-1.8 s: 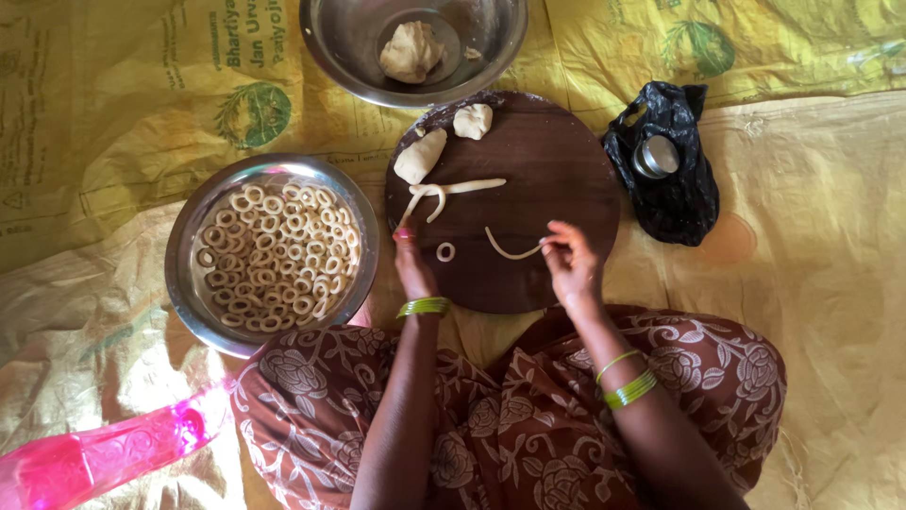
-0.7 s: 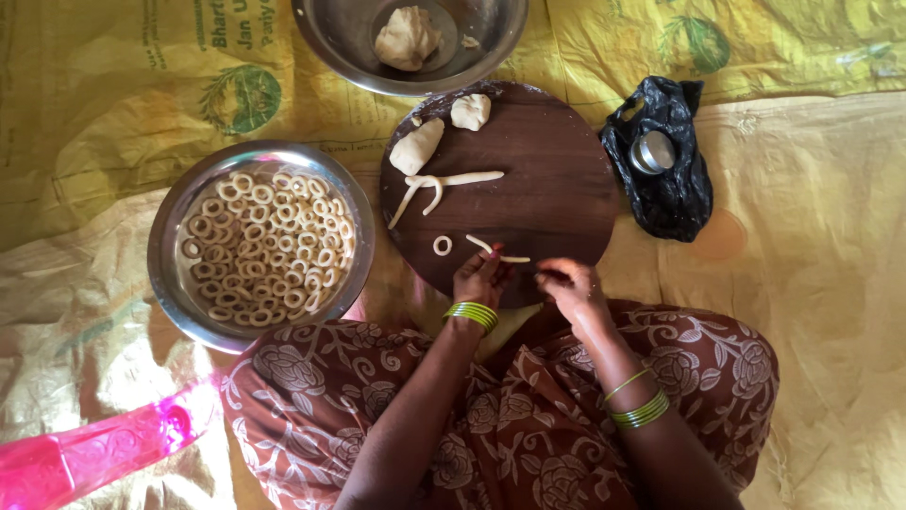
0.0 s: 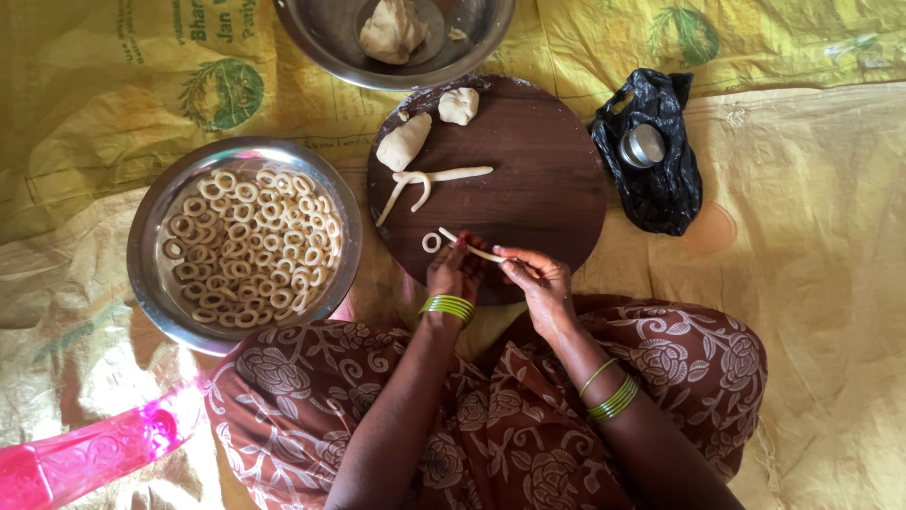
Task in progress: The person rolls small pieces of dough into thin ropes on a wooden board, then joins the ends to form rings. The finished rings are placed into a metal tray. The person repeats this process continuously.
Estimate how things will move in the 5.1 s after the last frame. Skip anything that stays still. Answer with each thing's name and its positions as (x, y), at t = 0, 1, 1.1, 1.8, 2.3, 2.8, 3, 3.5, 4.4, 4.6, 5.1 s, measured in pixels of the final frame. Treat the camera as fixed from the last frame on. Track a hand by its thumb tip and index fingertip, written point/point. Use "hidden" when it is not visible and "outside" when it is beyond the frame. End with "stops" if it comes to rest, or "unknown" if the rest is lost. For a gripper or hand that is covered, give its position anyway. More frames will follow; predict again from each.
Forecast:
thin dough strand shaped into a ring: (473, 249) (494, 253) (496, 254) (501, 259) (492, 266) (490, 263) (495, 259) (492, 262) (495, 276) (495, 271) (491, 269)
left hand: (460, 240)/(468, 235) (486, 247)/(489, 237) (487, 248)/(490, 237) (499, 255)/(481, 223) (485, 259)/(456, 205) (482, 255)/(464, 236) (478, 253)/(466, 236) (479, 256)/(465, 234) (485, 266)/(468, 239) stops
right hand: (507, 265)/(505, 252) (515, 259)/(510, 247) (515, 260)/(509, 248) (515, 251)/(516, 238) (517, 264)/(505, 252) (496, 262)/(495, 245) (502, 260)/(500, 247) (500, 260)/(500, 252) (497, 269)/(498, 240) (504, 258)/(505, 232) (500, 269)/(503, 234)

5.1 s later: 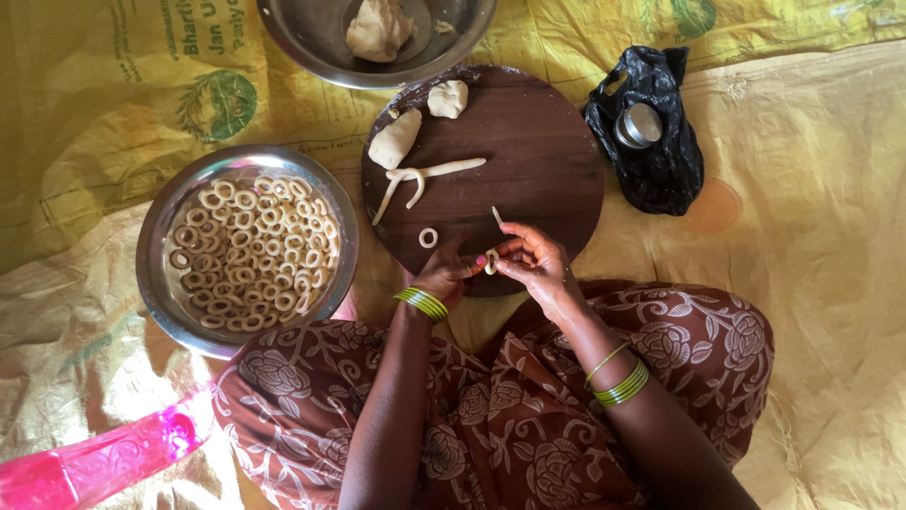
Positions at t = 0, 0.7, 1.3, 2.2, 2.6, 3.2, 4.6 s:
thin dough strand shaped into a ring: (491, 262) (491, 263) (492, 264) (487, 256) (491, 256) (492, 257) (425, 235)
left hand: (482, 259)/(468, 234) (487, 266)/(463, 230) (482, 267)/(475, 230) (485, 255)/(466, 224) (486, 258)/(462, 226) (484, 255)/(470, 227) (388, 223)/(384, 214)
right hand: (499, 262)/(500, 227) (498, 259)/(505, 227) (503, 257)/(510, 221) (505, 253)/(514, 217) (496, 264)/(497, 236) (502, 261)/(498, 243) (522, 241)/(522, 224)

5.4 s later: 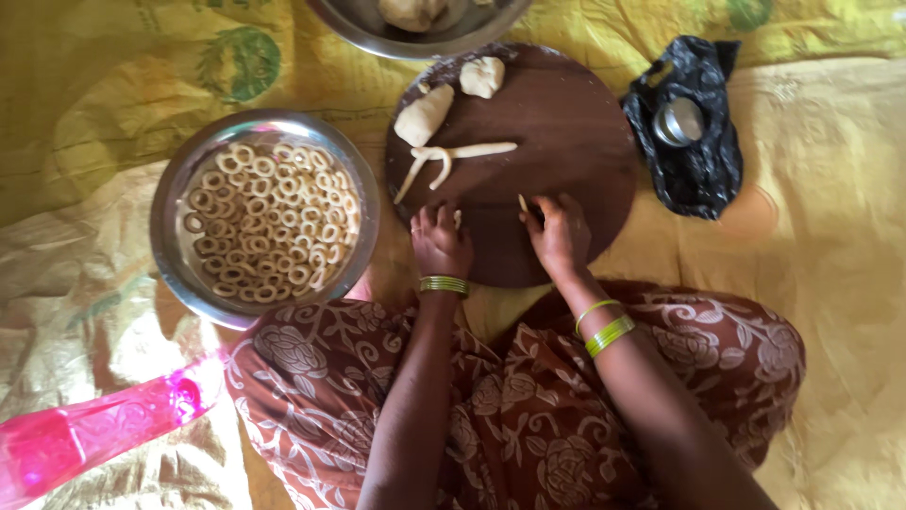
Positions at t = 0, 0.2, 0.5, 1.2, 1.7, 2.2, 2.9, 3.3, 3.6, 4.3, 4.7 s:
short dough scrap: (522, 204) (517, 212) (523, 197) (510, 209) (517, 222) (507, 223) (517, 223) (513, 225) (515, 230) (512, 225) (504, 218)
left hand: (464, 229)/(444, 198) (458, 222)/(448, 196) (460, 215)/(449, 192) (509, 229)/(503, 201) (506, 232)/(504, 222) (497, 222)/(492, 210) (503, 225)/(502, 214) (501, 225)/(500, 215) (503, 228)/(502, 219) (511, 233)/(506, 213) (499, 223)/(493, 210)
right hand: (526, 214)/(538, 200) (526, 215)/(530, 210) (527, 207)/(524, 199) (521, 209)/(516, 204) (528, 222)/(523, 211) (522, 230)/(520, 218) (527, 225)/(527, 215) (524, 227)/(519, 216) (525, 230)/(527, 212) (546, 215)/(544, 197) (546, 213)/(547, 195)

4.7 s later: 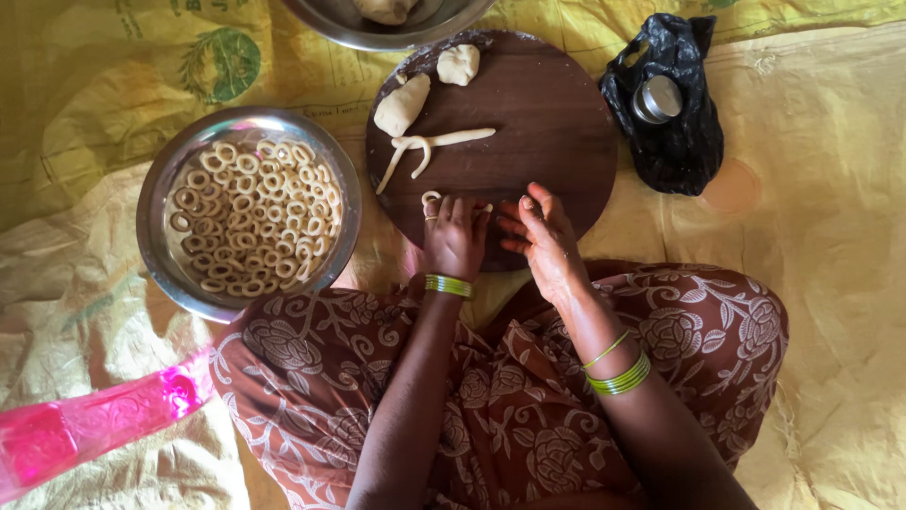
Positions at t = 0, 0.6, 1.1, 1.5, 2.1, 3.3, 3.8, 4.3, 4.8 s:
short dough scrap: (487, 208) (486, 233) (514, 218) (532, 197) (586, 169) hidden hidden hidden hidden
left hand: (485, 214)/(478, 203) (480, 236)/(487, 238) (481, 237)/(490, 232) (504, 260)/(501, 242) (475, 264)/(452, 230) (473, 229)/(457, 198) (472, 244)/(461, 206) (380, 196)/(383, 189) (434, 215)/(430, 209)
right hand: (528, 202)/(530, 186) (488, 252)/(481, 218) (510, 221)/(512, 204) (545, 190)/(544, 187) (592, 169)/(588, 164) (449, 113)/(417, 87) (445, 122)/(430, 94) (480, 209)/(475, 201) (464, 215)/(459, 206)

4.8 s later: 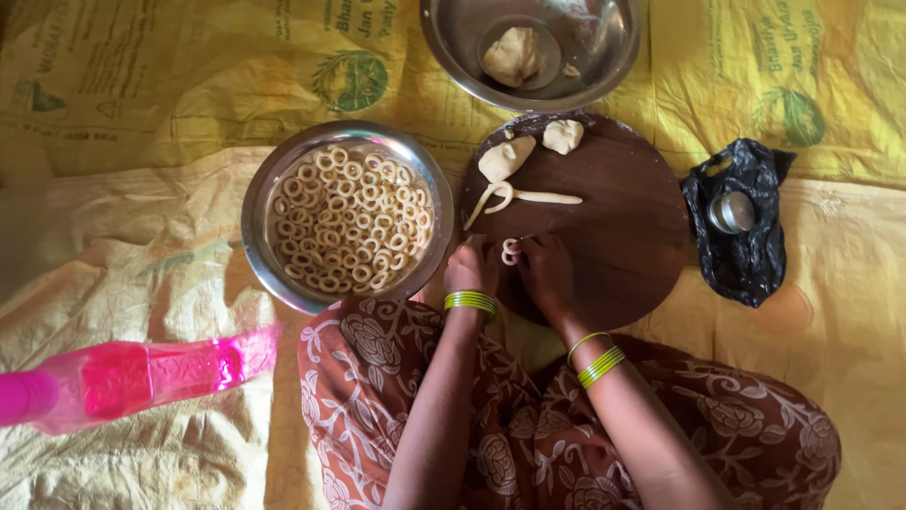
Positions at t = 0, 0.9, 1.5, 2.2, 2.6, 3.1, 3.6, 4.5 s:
small dough ring: (510, 246) (510, 246) hidden hidden (526, 258) (572, 198) (602, 195) (602, 195)
long tapered dough rope: (494, 187) (483, 196) (588, 241) (642, 285) (664, 278) (590, 283) (609, 283) (566, 254)
left hand: (487, 249)/(483, 242) (453, 235)/(446, 219) (542, 271)/(534, 256) (504, 267)/(507, 235) (516, 260)/(517, 229) (565, 201)/(559, 193) (565, 201)/(561, 194) (504, 241)/(509, 227)
right hand: (517, 257)/(515, 247) (491, 221)/(487, 213) (630, 231)/(629, 212) (663, 290)/(668, 280) (670, 281)/(672, 271) (591, 295)/(591, 280) (610, 279)/(614, 270) (616, 262)/(622, 253)

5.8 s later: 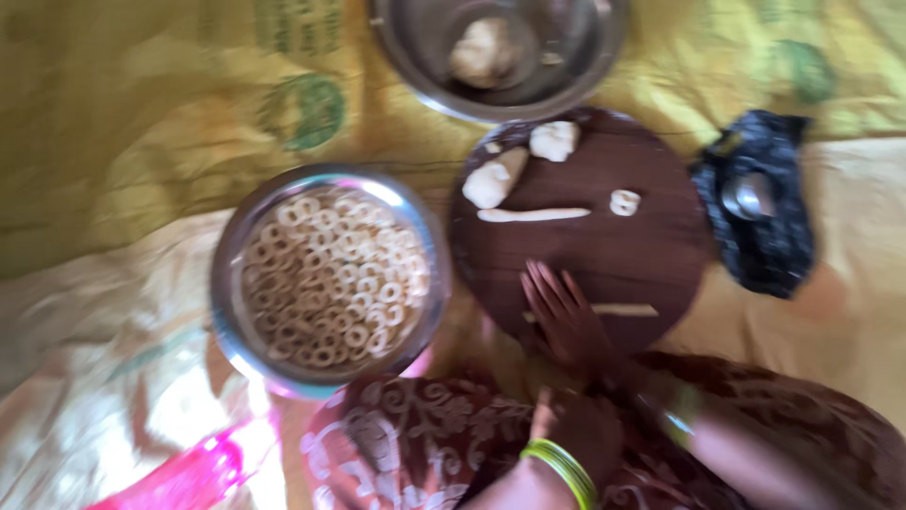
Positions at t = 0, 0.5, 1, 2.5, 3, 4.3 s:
long tapered dough rope: (590, 310) (586, 275) (582, 282) (578, 311) (584, 307) (564, 314)
left hand: (601, 445)/(589, 420) (593, 438)/(583, 418) (600, 443)/(592, 421) (590, 437)/(587, 411) (589, 425)/(583, 408) (590, 429)/(585, 418)
right hand: (533, 327)/(529, 277) (512, 239)/(537, 186) (504, 271)/(515, 217) (562, 341)/(546, 304) (560, 350)/(550, 299) (573, 363)/(548, 317)

